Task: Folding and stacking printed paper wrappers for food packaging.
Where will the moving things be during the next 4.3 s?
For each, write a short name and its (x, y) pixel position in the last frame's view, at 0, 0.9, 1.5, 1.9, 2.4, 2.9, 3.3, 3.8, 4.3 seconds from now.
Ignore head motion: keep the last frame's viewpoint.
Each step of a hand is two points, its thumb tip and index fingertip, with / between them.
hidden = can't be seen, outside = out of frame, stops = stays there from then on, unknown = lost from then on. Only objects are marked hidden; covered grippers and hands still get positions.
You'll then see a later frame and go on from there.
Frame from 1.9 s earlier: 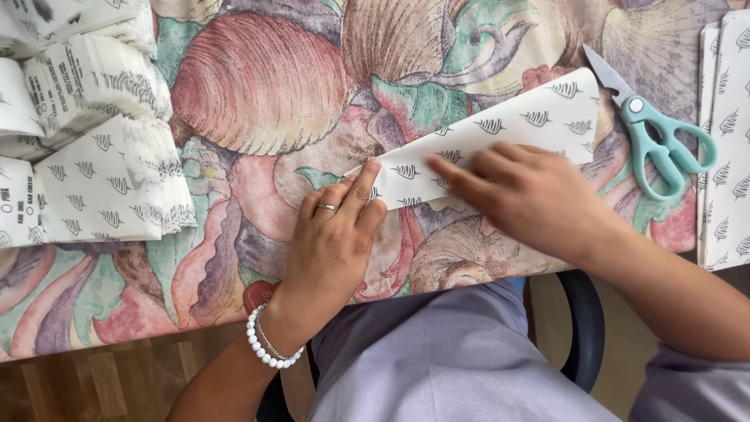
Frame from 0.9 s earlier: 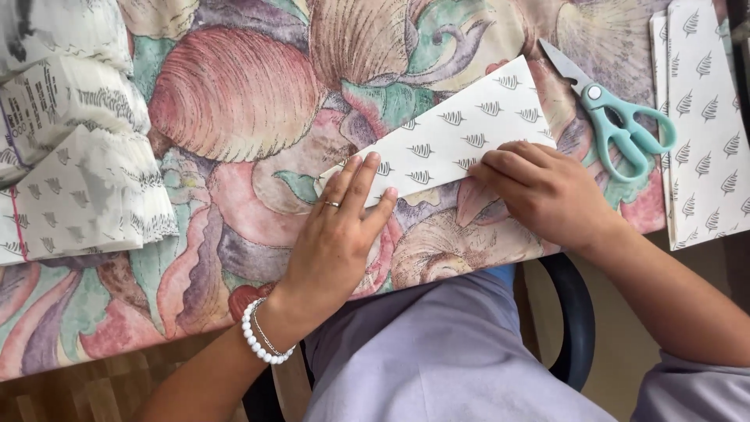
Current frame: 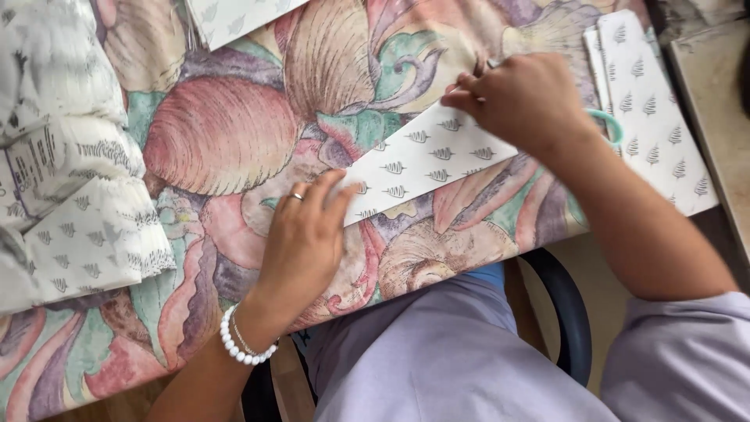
white fern-print paper wrapper: (428, 152) (557, 183) (650, 109) stops
teal-handled scissors: (607, 127) (607, 127) (563, 113) (588, 80) outside outside stops
white fern-print paper wrapper: (240, 14) (240, 14) (240, 14) (240, 14) (240, 14) (240, 14) outside outside outside
left hand: (337, 215)/(352, 181) (439, 161)/(425, 168) (519, 85)/(530, 92) (510, 79)/(540, 22) (275, 29)/outside (240, 8)/(251, 7) (244, 2)/outside outside/(249, 42) (259, 0)/outside
right hand: (441, 97)/(461, 89) (646, 152)/(646, 147) (634, 114)/(673, 72) (573, 103)/(583, 70) outside outside outside outside outside

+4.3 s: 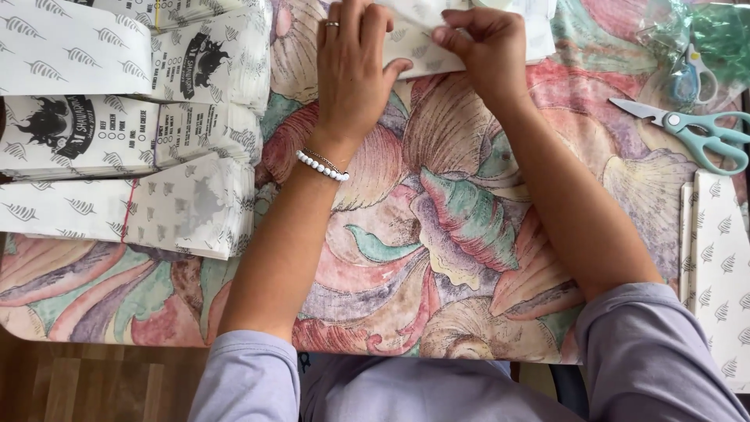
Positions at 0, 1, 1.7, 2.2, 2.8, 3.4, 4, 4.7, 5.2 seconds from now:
white fern-print paper wrapper: (434, 26) (425, 24) (412, 80) (336, 173) (472, 185) (471, 241) (471, 252) (463, 248) (475, 247)
small glue bottle with teal cap: outside outside (456, 22) (447, 12) hidden hidden hidden hidden hidden
left hand: (414, 64)/(387, 35) (412, 59)/(355, 5) (360, 44)/(355, 26) (276, 140)/(281, 126) (403, 194)/(396, 176) (386, 247)/(380, 224) (360, 250)/(364, 236) (353, 248)/(358, 229) (362, 249)/(363, 236)
right hand: (431, 35)/(441, 23) (434, 42)/outside (439, 8)/outside unknown

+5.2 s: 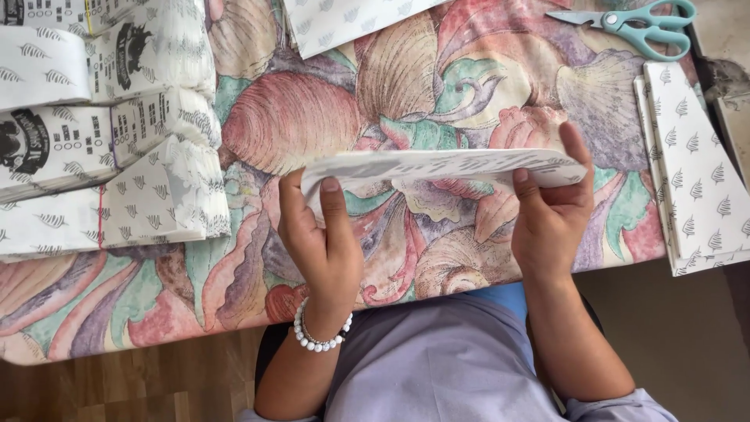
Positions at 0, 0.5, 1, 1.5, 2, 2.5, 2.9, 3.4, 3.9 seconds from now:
white fern-print paper wrapper: (439, 166) (420, 163) (401, 180) (426, 205) (429, 203) (425, 207) (426, 209) (434, 209) (439, 202)
left hand: (328, 186)/(327, 176) (331, 178)/(330, 177) (335, 195)/(335, 193) (359, 145)/(365, 134) (354, 139)/(353, 148) (354, 143)/(362, 147) (348, 141)/(348, 153) (352, 159)/(373, 140) (358, 171)/(377, 135)
right hand: (520, 173)/(572, 132) (525, 163)/(562, 112) (471, 130)/(470, 128) (413, 130)/(410, 127) (416, 137)/(413, 135) (424, 147)/(399, 144) (423, 145)/(398, 148) (422, 142)/(402, 149) (492, 140)/(450, 126)

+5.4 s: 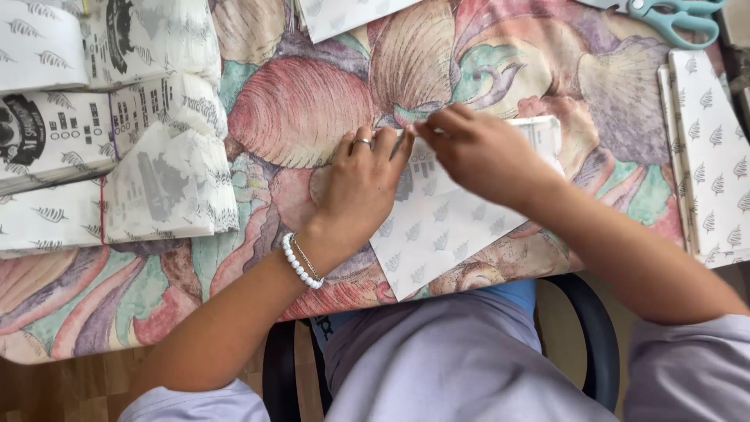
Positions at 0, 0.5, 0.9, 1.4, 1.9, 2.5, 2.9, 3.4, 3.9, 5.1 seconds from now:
white fern-print paper wrapper: (455, 205) (457, 194) (457, 194) (461, 197) (552, 84) (493, 163) (493, 135) (525, 165) (513, 160) (500, 158)
left hand: (381, 164)/(410, 129) (379, 162)/(410, 132) (379, 160)/(408, 132) (479, 156)/(478, 107) (507, 97)/(472, 70) (397, 143)/(399, 132) (385, 145)/(391, 136) (405, 213)/(408, 203) (405, 209)/(405, 203) (403, 208)/(414, 204)
right hand: (446, 143)/(441, 140) (524, 129)/(516, 126) (508, 138)/(496, 135) (562, 125)/(546, 113) (556, 111)/(573, 78) (471, 126)/(456, 115) (452, 224)/(444, 215) (450, 229)/(442, 212) (450, 208)/(443, 206) (485, 202)/(475, 194)

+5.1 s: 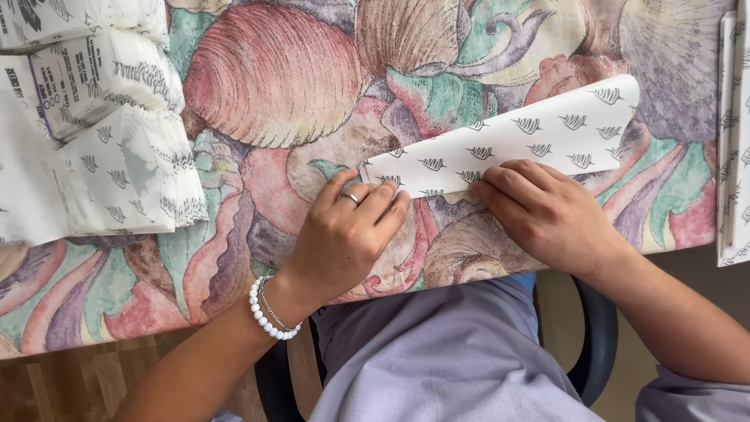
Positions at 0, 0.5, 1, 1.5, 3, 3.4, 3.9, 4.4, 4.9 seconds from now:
left hand: (391, 203)/(404, 197) (399, 202)/(405, 198) (401, 202)/(412, 197) (392, 200)/(407, 197) (388, 210)/(453, 187) (398, 200)/(439, 188) (395, 205)/(435, 188) (401, 185)/(435, 148) (433, 150)/(431, 134)
right hand: (488, 193)/(477, 183) (500, 195)/(489, 180) (528, 186)/(513, 175) (544, 182)/(528, 173) (530, 165)/(529, 166) (576, 176)/(545, 169) (473, 161)/(471, 129) (593, 66)/(638, 128) (462, 137)/(466, 120)

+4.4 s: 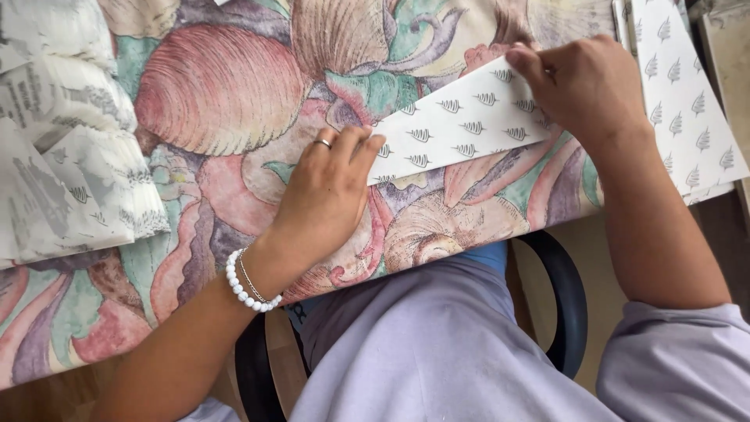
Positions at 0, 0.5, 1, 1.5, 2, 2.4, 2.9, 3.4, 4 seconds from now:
white fern-print paper wrapper: (459, 123) (438, 132) (504, 147) (677, 108) (656, 81) stops
left hand: (353, 175)/(378, 136) (381, 141)/(376, 125) (423, 140)/(406, 143) outside outside outside outside outside outside
right hand: (512, 51)/(561, 101) (401, 123)/(404, 108) (561, 114)/(588, 51) (716, 77)/(735, 96) outside outside outside outside outside

